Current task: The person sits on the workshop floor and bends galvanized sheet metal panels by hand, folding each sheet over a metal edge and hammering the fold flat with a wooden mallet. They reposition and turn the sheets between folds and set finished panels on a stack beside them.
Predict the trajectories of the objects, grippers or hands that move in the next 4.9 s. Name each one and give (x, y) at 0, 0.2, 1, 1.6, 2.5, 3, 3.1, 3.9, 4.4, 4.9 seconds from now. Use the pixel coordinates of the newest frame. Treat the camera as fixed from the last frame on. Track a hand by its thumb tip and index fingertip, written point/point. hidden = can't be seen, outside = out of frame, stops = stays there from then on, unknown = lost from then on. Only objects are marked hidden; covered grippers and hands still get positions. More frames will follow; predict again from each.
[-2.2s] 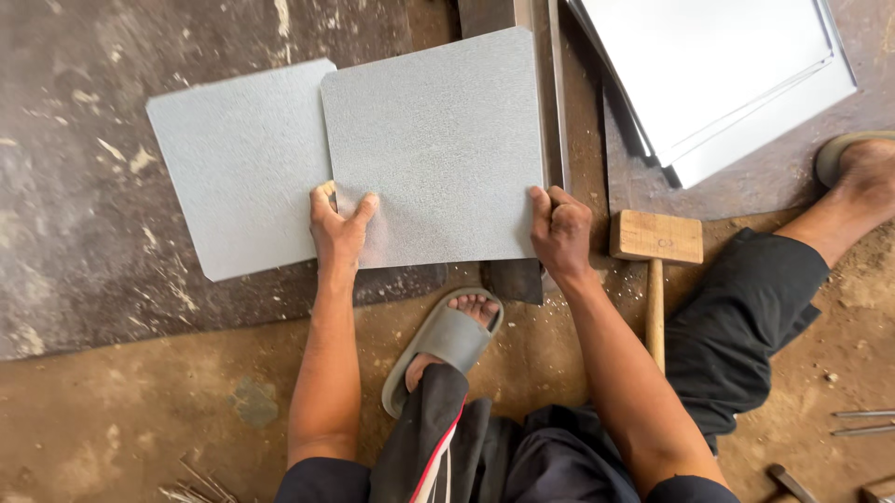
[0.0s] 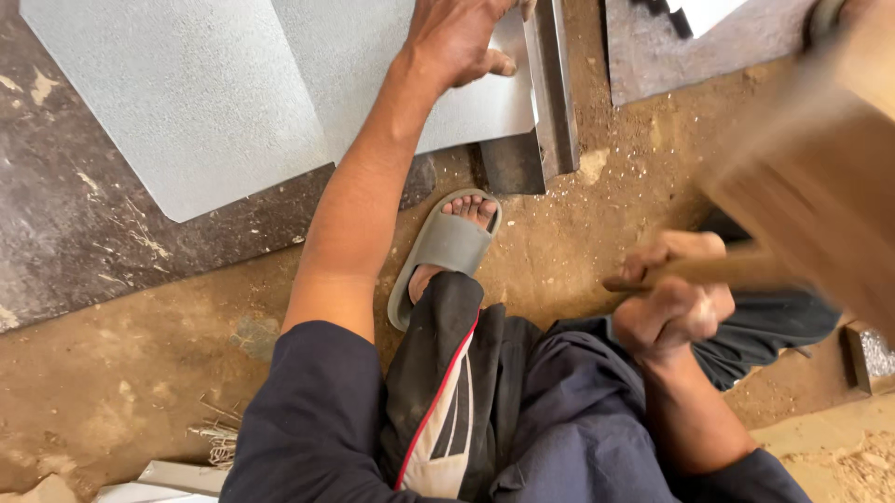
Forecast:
galvanized metal sheet with clipped corners: hidden (389, 28) (397, 37) (403, 43) (406, 47) (406, 52) (409, 44) (414, 44) (416, 44) (409, 46)
wooden mallet: (811, 210) (605, 98) (615, 119) outside outside outside outside outside outside outside
right hand: (651, 246)/(635, 246) (597, 210)/(605, 230) (643, 200)/(625, 230) (610, 97)/(595, 140) (614, 7)/(613, 61) (617, 48)/(611, 99) (630, 38)/(618, 93) outside/(624, 46) outside/(620, 47) (624, 117)/(617, 154)

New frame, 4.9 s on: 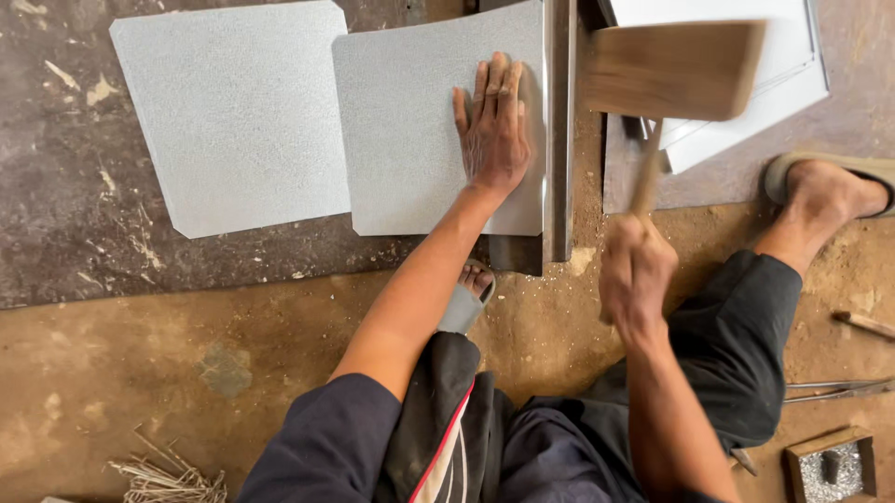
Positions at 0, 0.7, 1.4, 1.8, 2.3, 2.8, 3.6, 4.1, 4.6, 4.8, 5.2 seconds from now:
galvanized metal sheet with clipped corners: (441, 129) (434, 130) (442, 127) (437, 140) (441, 141) (443, 137) (451, 132) (450, 128) (444, 122) (478, 120) (454, 158)
wooden mallet: (670, 95) (610, 208) (676, 89) (735, 205) (686, 207) (716, 148) (741, 70) (648, 235) stops
left hand: (515, 107)/(514, 66) (510, 114)/(513, 72) (509, 111)/(521, 70) (510, 111)/(523, 72) (508, 114)/(541, 72) (504, 120)/(541, 72) (509, 123)/(540, 71) (501, 206)/(508, 207) (420, 211)/(420, 198) (400, 184)/(397, 165) (371, 153)/(353, 163)
right hand: (614, 224)/(605, 253) (615, 291)/(596, 321) (618, 206)/(603, 231) (636, 281)/(607, 298) (635, 287)/(606, 303) (645, 227)/(616, 246) (656, 147)/(633, 181) (614, 291)/(607, 308) (624, 221)/(625, 209) (661, 188)/(637, 181) (556, 200)/(556, 232)

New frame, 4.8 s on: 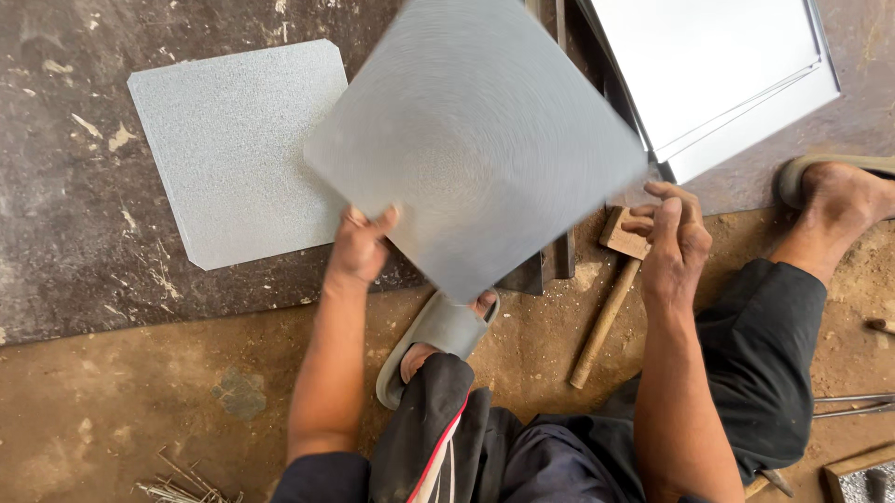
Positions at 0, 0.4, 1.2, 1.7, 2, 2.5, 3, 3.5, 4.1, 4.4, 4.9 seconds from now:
galvanized metal sheet with clipped corners: (473, 142) (452, 179) (444, 139) (433, 144) (432, 148) (433, 144) (434, 140) (431, 147) (444, 140) (442, 144) (445, 150)
wooden mallet: (629, 245) (629, 245) (629, 245) (645, 253) (611, 259) (686, 338) (670, 237) (683, 268) (590, 249) (598, 142) (593, 60)
left hand: (398, 209)/(396, 190) (372, 179)/(356, 189) (519, 203)/(544, 155) (520, 202)/(533, 155) (521, 203)/(531, 158) (519, 202)/(534, 156) (515, 197)/(535, 149) (524, 198)/(543, 148) (520, 200)/(541, 146) (525, 209)/(551, 140) (529, 217)/(556, 142)
right hand: (660, 201)/(636, 195) (555, 216)/(557, 248) (582, 210)/(582, 226) (622, 310)/(607, 326) (591, 334)/(579, 362) (603, 360)/(594, 371) (631, 332)/(608, 345) (635, 341)/(612, 356) (614, 316)/(604, 351) (606, 219)/(593, 250) (614, 149)/(599, 191)

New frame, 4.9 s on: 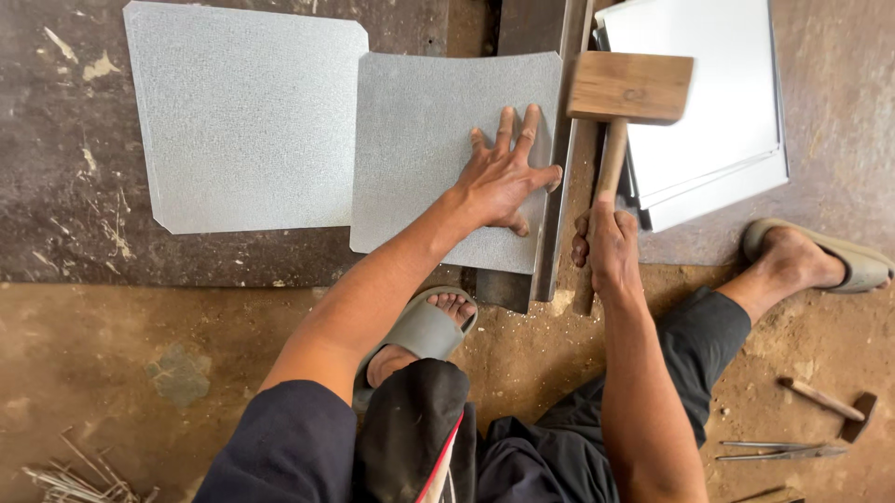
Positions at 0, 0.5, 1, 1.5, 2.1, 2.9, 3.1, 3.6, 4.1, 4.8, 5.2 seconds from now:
wooden mallet: (626, 106) (618, 70) (777, 128) (749, 108) (718, 95) (604, 230) (630, 268) (749, 223) (684, 152) (605, 259) (697, 238)
left hand: (519, 238)/(557, 173) (520, 239)/(551, 178) (519, 236)/(550, 172) (519, 235)/(555, 172) (543, 187)/(558, 131) (505, 145)/(515, 113) (504, 147)/(514, 115) (503, 142)/(511, 113) (505, 146)/(516, 115) (499, 145)/(508, 114) (501, 141)/(530, 115)
right hand: (610, 190)/(590, 226) (616, 196)/(604, 230) (623, 212)/(598, 240) (650, 188)/(618, 215) (638, 223)/(610, 243) (593, 334)/(573, 350) (588, 350)/(564, 367) (598, 288)/(580, 297) (615, 250)/(594, 269) (599, 339)/(572, 364) (625, 312)/(593, 329)

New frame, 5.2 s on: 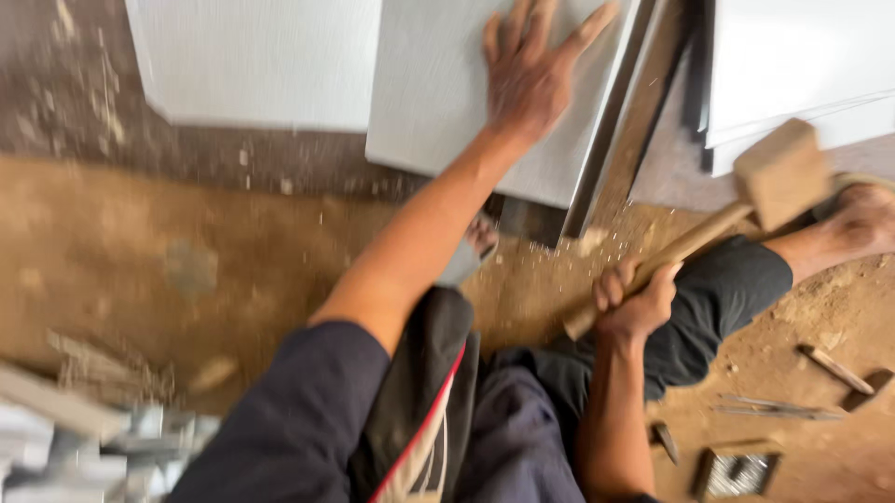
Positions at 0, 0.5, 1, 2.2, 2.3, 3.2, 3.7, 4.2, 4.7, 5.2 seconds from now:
galvanized metal sheet with clipped corners: (489, 77) (495, 76) (496, 58) (487, 50) (502, 49) (494, 47) (491, 51) (478, 50) (479, 33) (474, 26)
wooden mallet: (769, 187) (760, 134) (729, 67) (654, 228) (654, 228) (654, 228) (654, 228) (657, 236) (625, 218) (756, 281)
left hand: (556, 41)/(600, 7) (549, 47)/(604, 11) (552, 54)/(604, 19) (440, 157)/(442, 152) (436, 145)/(430, 136) (466, 39)/outside (544, 139)/(602, 95) (545, 129)/(593, 83) (544, 124)/(600, 58) (537, 123)/(593, 63)
right hand: (660, 261)/(621, 274) (661, 216)/(629, 232) (661, 178)/(640, 197) (604, 274)/(610, 269) (606, 269)/(610, 264) (580, 146)/(581, 189) (600, 230)/(603, 252) (611, 288)/(600, 295) (579, 294)/(557, 318) (620, 329)/(589, 337)

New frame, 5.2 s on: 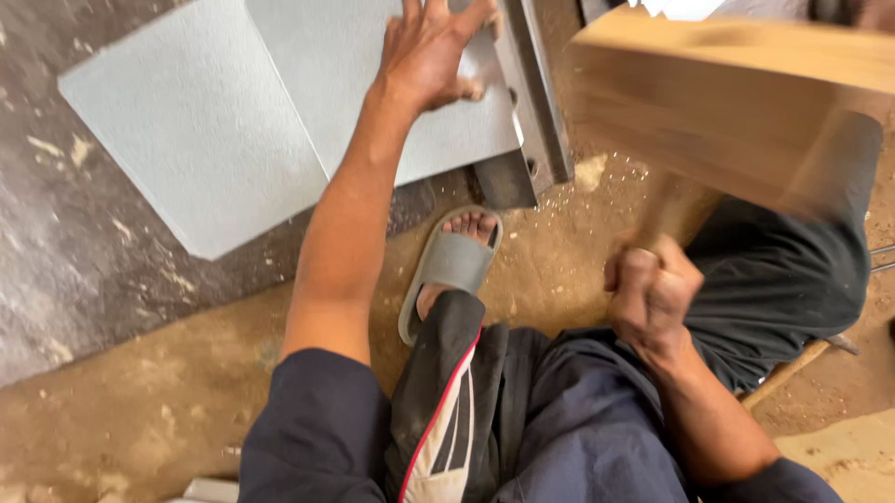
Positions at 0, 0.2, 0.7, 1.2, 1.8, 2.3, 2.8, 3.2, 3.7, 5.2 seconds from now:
galvanized metal sheet with clipped corners: (371, 59) (383, 59) (384, 75) (392, 74) (396, 66) (398, 70) (395, 68) (397, 69) (398, 65) (388, 65)
wooden mallet: (720, 126) (599, 104) (771, 105) (695, 96) outside outside outside outside outside (613, 82)
left hand: (476, 97)/(487, 16) (476, 91)/(490, 10) (479, 110)/(492, 22) (480, 109)/(498, 38) (492, 104)/(514, 14) (496, 100)/(511, 23) (489, 105)/(512, 12) (489, 100)/(510, 12) (494, 99)/outside (464, 19)/outside
right hand: (631, 245)/(612, 265) (575, 224)/(587, 244) (682, 220)/(647, 237) (676, 202)/(635, 230) (587, 59)/(583, 104) (595, 16)/(585, 70) (599, 49)/(603, 98) outside/(603, 49) outside/(601, 34) (627, 201)/(613, 230)

